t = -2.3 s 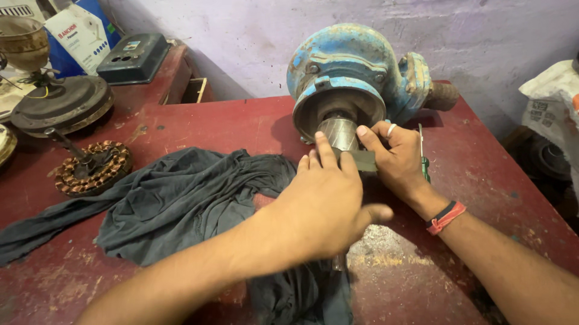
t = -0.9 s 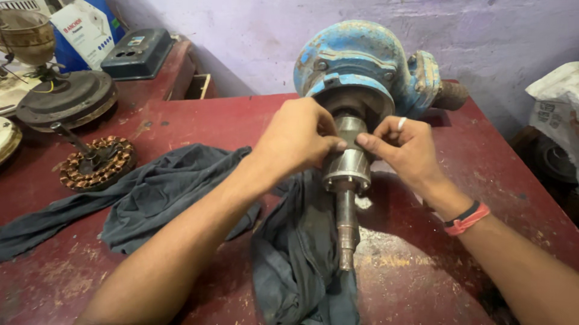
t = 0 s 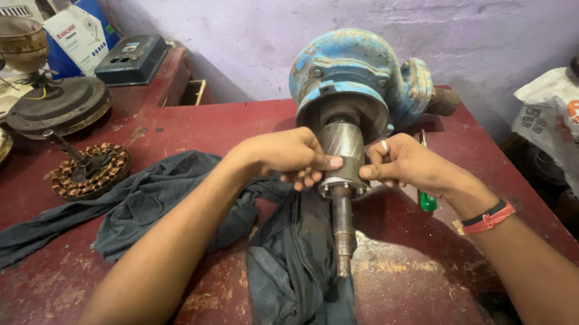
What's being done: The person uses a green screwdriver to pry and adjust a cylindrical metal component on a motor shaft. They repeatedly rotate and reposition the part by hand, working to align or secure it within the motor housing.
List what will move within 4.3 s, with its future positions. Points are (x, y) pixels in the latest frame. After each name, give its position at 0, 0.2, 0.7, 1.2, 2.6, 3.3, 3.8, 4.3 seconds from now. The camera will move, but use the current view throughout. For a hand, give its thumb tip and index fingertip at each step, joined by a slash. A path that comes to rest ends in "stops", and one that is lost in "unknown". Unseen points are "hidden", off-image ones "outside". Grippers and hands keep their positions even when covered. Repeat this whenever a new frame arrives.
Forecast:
dark sandpaper strip: (346, 168) (346, 158) (349, 178) (345, 137) (350, 153) (345, 138) (353, 136) (345, 161)
left hand: (342, 154)/(316, 172) (342, 153)/(317, 173) (345, 165)/(318, 179) (339, 128)/(321, 155) (342, 148)/(317, 173) (334, 124)/(317, 154) (340, 133)/(320, 158) (340, 156)/(308, 170)
right hand: (361, 167)/(383, 173) (362, 166)/(388, 170) (359, 182)/(384, 178) (364, 147)/(388, 161) (364, 153)/(386, 164) (364, 141)/(378, 165) (373, 131)/(381, 155) (361, 162)/(400, 165)

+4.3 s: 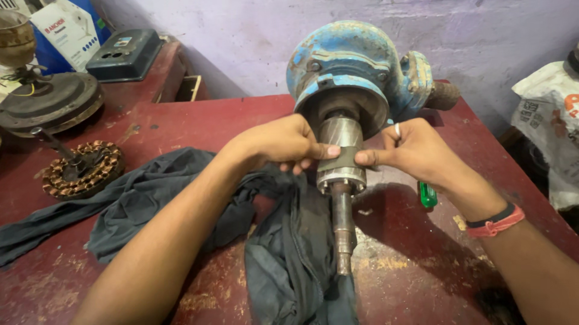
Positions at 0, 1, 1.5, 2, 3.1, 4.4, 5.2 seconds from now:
dark sandpaper strip: (344, 157) (346, 138) (345, 143) (348, 146) (346, 145) (347, 153) (339, 133)
cylindrical metal rotor with shaft: (341, 157) (341, 157) (341, 157) (341, 157) (345, 159) (342, 169) (339, 162)
left hand: (339, 152)/(306, 167) (341, 128)/(313, 153) (338, 133)/(312, 154) (342, 140)/(313, 165) (391, 269)/(353, 248) (376, 282)/(355, 264) (365, 276)/(351, 253)
right hand: (360, 157)/(399, 160) (364, 144)/(390, 160) (364, 146)/(371, 168) (362, 150)/(375, 177) (353, 148)/(369, 161) (344, 147)/(357, 147) (343, 129)/(358, 140)

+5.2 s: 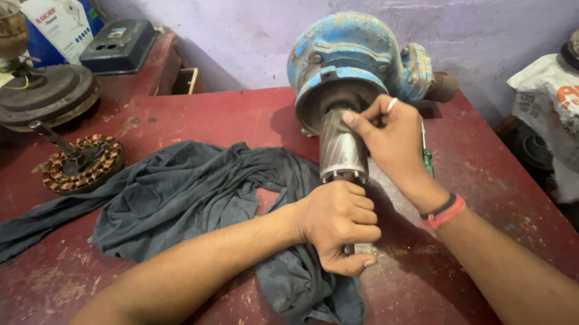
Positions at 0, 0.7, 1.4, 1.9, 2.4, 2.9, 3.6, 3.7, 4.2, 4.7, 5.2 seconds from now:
dark sandpaper strip: (342, 121) (347, 119) (349, 127) (348, 142) (350, 134) (336, 141) (343, 140) (351, 131) (352, 136) (351, 132) (348, 141)
left hand: (369, 261)/(355, 239) (374, 270)/(363, 250) (370, 257)/(354, 244) (375, 252)/(353, 233) (374, 255)/(353, 236) (377, 251)/(352, 232) (376, 249)/(352, 233) (375, 256)/(355, 237) (382, 262)/(355, 240) (379, 263)/(356, 243) (375, 267)/(354, 245)
right hand: (347, 117)/(362, 127) (354, 116)/(370, 125) (351, 123)/(365, 132) (352, 144)/(355, 135) (364, 145)/(348, 125) (360, 151)/(338, 146) (364, 155)/(343, 146) (370, 138)/(349, 127) (376, 144)/(353, 137) (371, 138)/(348, 131) (370, 144)/(348, 138)

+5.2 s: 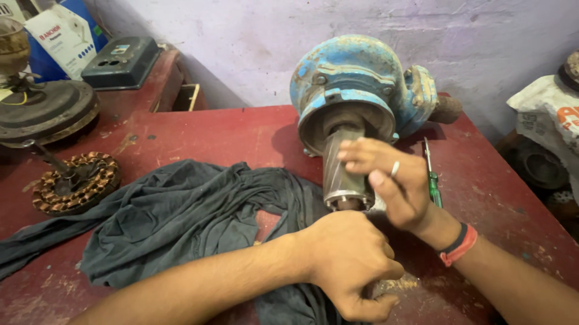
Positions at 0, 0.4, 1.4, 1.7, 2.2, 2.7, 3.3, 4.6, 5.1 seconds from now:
dark sandpaper strip: (353, 165) (350, 163) (341, 168) (339, 173) (330, 171) (349, 151) (353, 152) (343, 148) (361, 147)
cylindrical metal rotor with shaft: (346, 172) (347, 169) (348, 168) (343, 171) (332, 179) (338, 175) (342, 173) (348, 170) (373, 162)
left hand: (383, 304)/(360, 278) (386, 303)/(357, 276) (385, 306)/(361, 283) (383, 308)/(362, 285) (382, 302)/(363, 279) (384, 301)/(369, 278) (387, 298)/(369, 277) (326, 147)/(333, 162) (357, 177)/(360, 144)
right hand: (376, 170)/(352, 162) (370, 170)/(351, 169) (358, 169)/(348, 161) (358, 169)/(347, 162) (345, 171)/(346, 165) (357, 155)/(361, 155) (359, 151)/(365, 158) (355, 151)/(362, 151) (386, 141)/(374, 145)

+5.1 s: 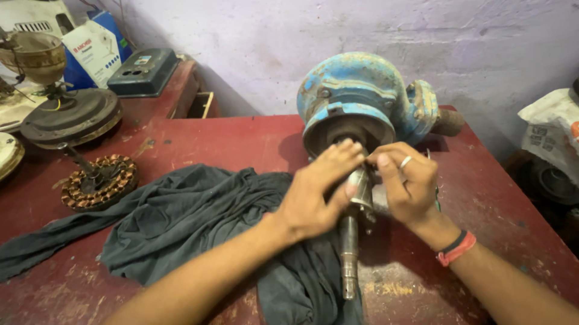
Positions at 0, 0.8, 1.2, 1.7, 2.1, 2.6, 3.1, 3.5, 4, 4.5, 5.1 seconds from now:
dark sandpaper strip: (360, 161) (357, 163) (355, 165) (351, 161) (354, 176) (343, 156) (363, 179) (350, 158) (349, 170) (360, 181) (354, 171)
left hand: (354, 189)/(358, 158) (387, 202)/(369, 155) (348, 172)/(335, 169) (344, 155)/(336, 181) (349, 166)/(328, 193) (335, 153)/(317, 182) (345, 165)/(324, 182) (345, 161)/(326, 182) (342, 171)/(335, 169) (359, 183)/(363, 152) (364, 197)/(360, 149)
right hand: (384, 155)/(373, 159) (389, 145)/(385, 155) (368, 161)/(377, 171) (363, 166)/(372, 173) (366, 169)/(374, 182) (368, 163)/(377, 180) (381, 150)/(378, 169) (383, 146)/(382, 167) (381, 147)/(377, 168) (380, 148)/(379, 168) (377, 147)/(380, 172)

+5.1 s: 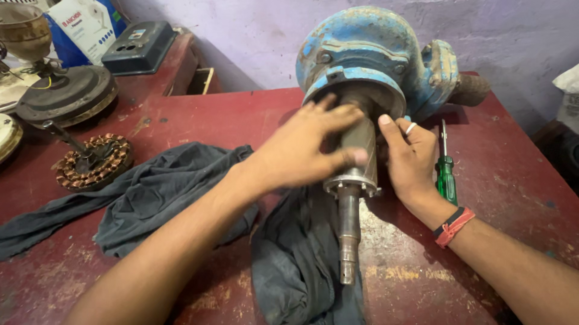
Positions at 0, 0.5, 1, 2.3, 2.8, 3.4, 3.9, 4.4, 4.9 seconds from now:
dark sandpaper strip: (356, 144) (364, 163) (358, 143) (348, 165) (338, 160) (346, 182) (344, 156) (342, 125) (361, 116)
left hand: (365, 173)/(363, 120) (372, 180)/(366, 126) (359, 159)/(354, 113) (360, 167)/(317, 166) (363, 154)/(320, 171) (377, 178)/(320, 158) (407, 221)/(349, 143) (417, 206)/(350, 120) (414, 201)/(366, 110)

